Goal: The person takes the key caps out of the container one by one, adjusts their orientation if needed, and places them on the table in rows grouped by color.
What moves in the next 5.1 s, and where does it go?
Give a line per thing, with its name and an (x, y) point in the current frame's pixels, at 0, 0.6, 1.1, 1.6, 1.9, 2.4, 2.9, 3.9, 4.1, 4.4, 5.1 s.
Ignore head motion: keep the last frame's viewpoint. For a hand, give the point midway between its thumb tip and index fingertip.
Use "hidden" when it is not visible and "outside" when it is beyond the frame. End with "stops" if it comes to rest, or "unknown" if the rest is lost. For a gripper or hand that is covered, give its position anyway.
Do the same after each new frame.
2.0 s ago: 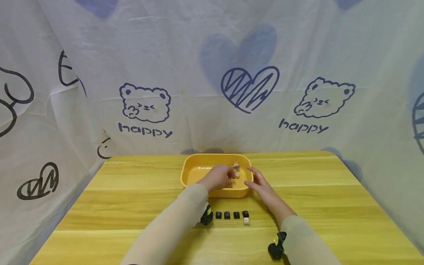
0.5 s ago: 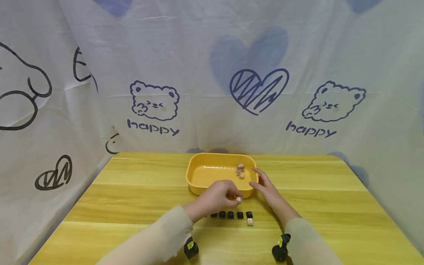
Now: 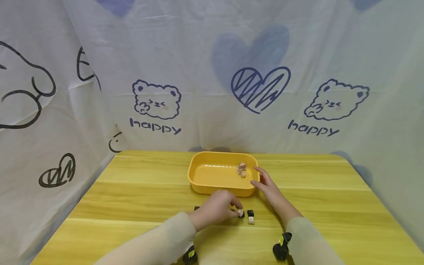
pale pink key cap: (240, 212) (243, 219) stops
left hand: (239, 208) (241, 213) (241, 215) (241, 216) (244, 211) (246, 187) (244, 173) (243, 177) (242, 177) (240, 177) (236, 179)

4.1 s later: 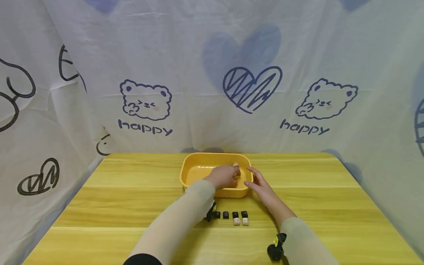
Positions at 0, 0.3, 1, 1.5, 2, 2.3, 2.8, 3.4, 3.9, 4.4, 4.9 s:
pale pink key cap: hidden hidden hidden (230, 174) (227, 182) (228, 190) (227, 209) (226, 221) stops
left hand: (235, 177) (233, 177) (230, 179) (230, 176) (225, 180) (227, 187) (226, 207) (226, 218) stops

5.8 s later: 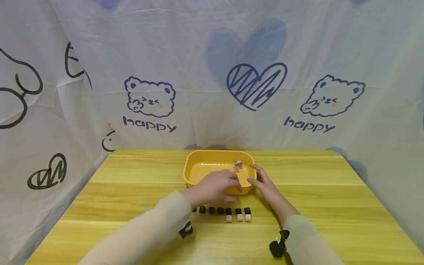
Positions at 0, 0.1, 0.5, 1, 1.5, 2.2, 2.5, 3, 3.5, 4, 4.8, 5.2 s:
pale pink key cap: hidden hidden hidden hidden hidden hidden hidden hidden (241, 175) (232, 196) (220, 212) (217, 211)
left hand: (236, 194) (236, 189) (236, 175) (237, 170) (237, 170) (234, 171) (233, 173) (240, 167) (241, 175) (232, 194) (220, 209) (218, 207)

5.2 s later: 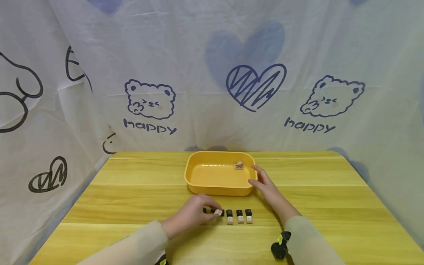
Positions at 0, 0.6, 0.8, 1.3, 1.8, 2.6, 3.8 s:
pale pink key cap: (218, 213) (222, 219) stops
left hand: (218, 209) (222, 215) (222, 215) (221, 217) (217, 211) (213, 209) (234, 173)

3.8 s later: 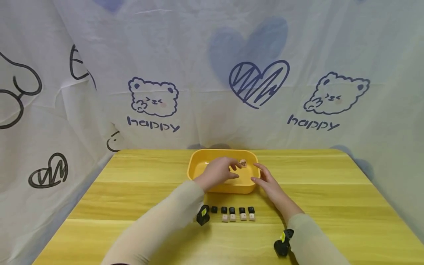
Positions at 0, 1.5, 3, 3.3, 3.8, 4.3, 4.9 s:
pale pink key cap: hidden hidden (231, 176) (226, 180) (216, 192) (209, 204) (213, 218)
left hand: (237, 171) (241, 168) (231, 174) (227, 178) (216, 189) (210, 201) (212, 213)

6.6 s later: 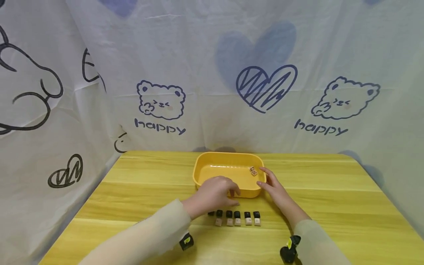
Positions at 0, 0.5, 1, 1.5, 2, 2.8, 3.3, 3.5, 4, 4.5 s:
pale pink key cap: hidden hidden hidden hidden hidden hidden hidden hidden (240, 169) (234, 176)
left hand: (237, 197) (249, 177) (252, 168) (251, 170) (251, 174) (249, 178) (249, 177) (248, 176) (240, 171) (233, 175)

